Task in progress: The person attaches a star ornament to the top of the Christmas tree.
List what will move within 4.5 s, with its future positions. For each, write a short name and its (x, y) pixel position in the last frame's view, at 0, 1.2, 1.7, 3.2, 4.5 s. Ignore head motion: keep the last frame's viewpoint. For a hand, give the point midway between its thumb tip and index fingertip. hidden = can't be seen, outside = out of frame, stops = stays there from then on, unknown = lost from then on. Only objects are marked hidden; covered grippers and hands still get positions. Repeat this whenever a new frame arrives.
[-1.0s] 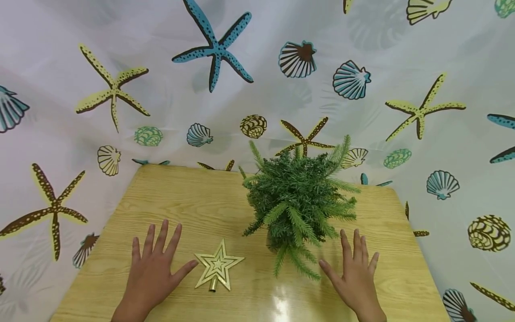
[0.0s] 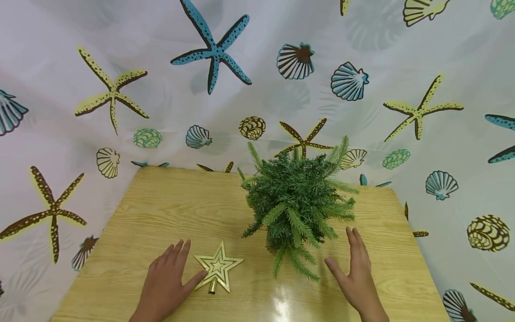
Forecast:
left hand: (191, 247) (196, 253) (196, 257) (202, 265) (199, 262)
right hand: (315, 233) (321, 229) (326, 226) (338, 206) (329, 184)

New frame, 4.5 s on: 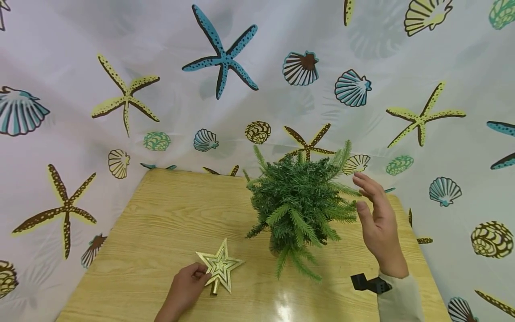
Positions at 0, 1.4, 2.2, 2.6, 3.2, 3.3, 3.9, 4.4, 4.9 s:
gold star tree topper: (220, 265) (218, 241) (217, 224) (219, 219) (230, 200) (231, 199) (240, 184) (261, 173) (284, 167)
left hand: (203, 262) (201, 244) (200, 231) (201, 227) (211, 211) (212, 210) (220, 197) (238, 186) (259, 181)
right hand: (332, 185) (306, 183) (302, 192) stops

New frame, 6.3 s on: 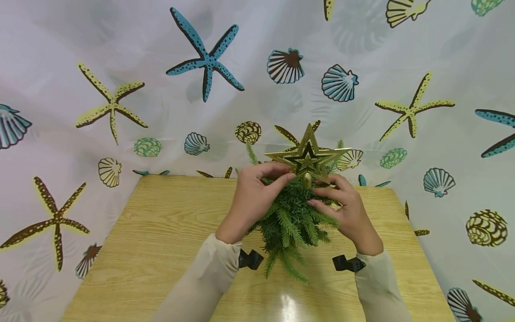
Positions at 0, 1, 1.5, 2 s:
gold star tree topper: (307, 161) (312, 170) (310, 174) (309, 176)

